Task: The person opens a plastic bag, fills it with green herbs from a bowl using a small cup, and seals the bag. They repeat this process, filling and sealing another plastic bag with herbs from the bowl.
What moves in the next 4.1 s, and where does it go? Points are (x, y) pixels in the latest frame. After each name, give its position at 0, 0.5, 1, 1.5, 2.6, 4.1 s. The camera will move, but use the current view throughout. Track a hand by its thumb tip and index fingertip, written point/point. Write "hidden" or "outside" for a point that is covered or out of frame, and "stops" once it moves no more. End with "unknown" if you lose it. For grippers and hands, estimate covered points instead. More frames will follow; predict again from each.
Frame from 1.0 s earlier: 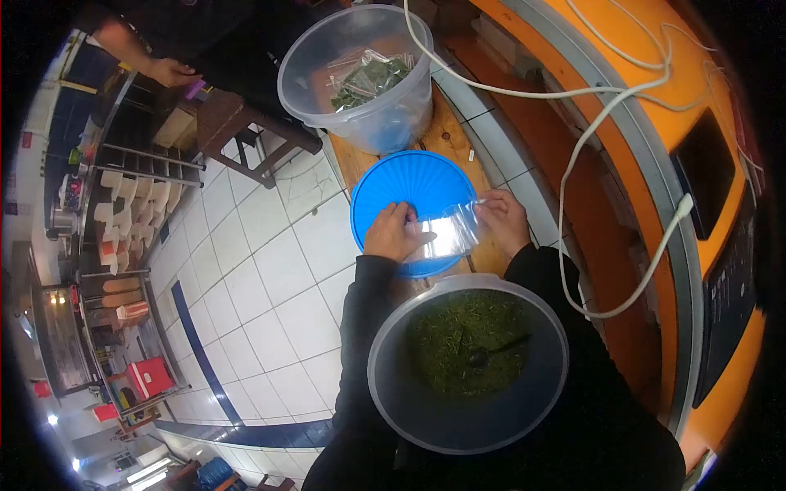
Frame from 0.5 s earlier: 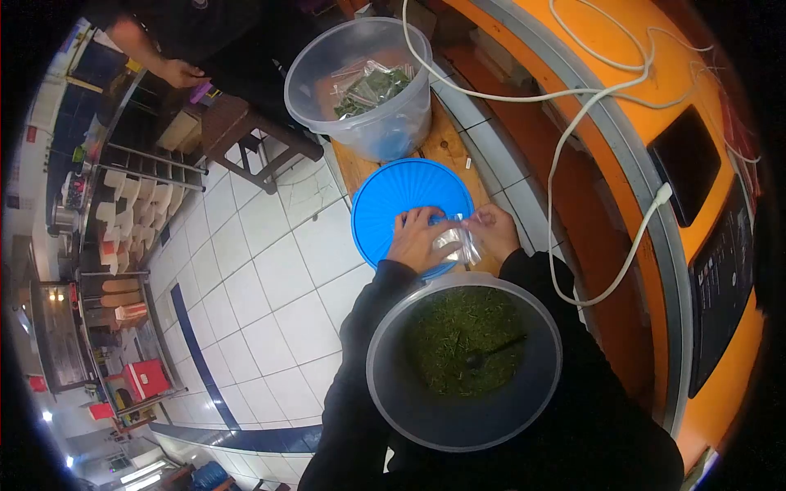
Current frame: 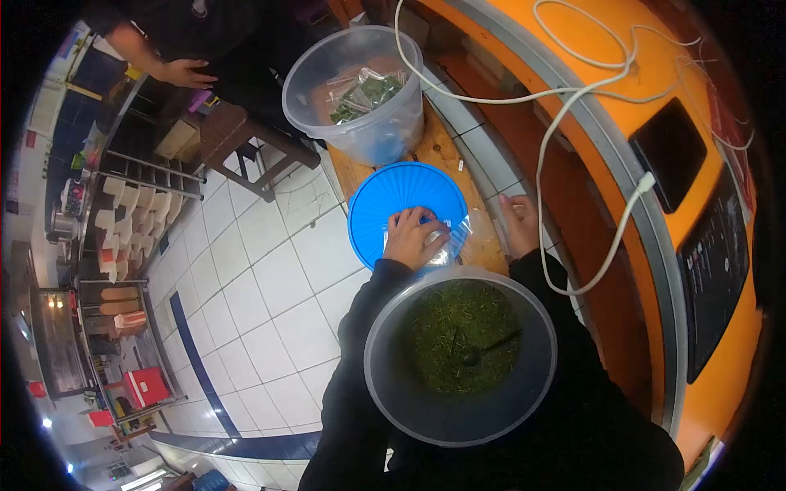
small clear plastic bag: (479, 230) (583, 348) (519, 463) (460, 429) (483, 430) (466, 423)
left hand: (446, 236)/(444, 229) (357, 305)/(345, 293) (518, 467)/(521, 453) (493, 447)/(486, 439) (493, 442)/(485, 441) (475, 427)/(469, 427)
right hand: (497, 198)/(505, 204) (601, 311)/(597, 311) (562, 429)/(555, 427) (515, 458)/(547, 427) (497, 442)/(509, 434) (496, 437)/(499, 429)

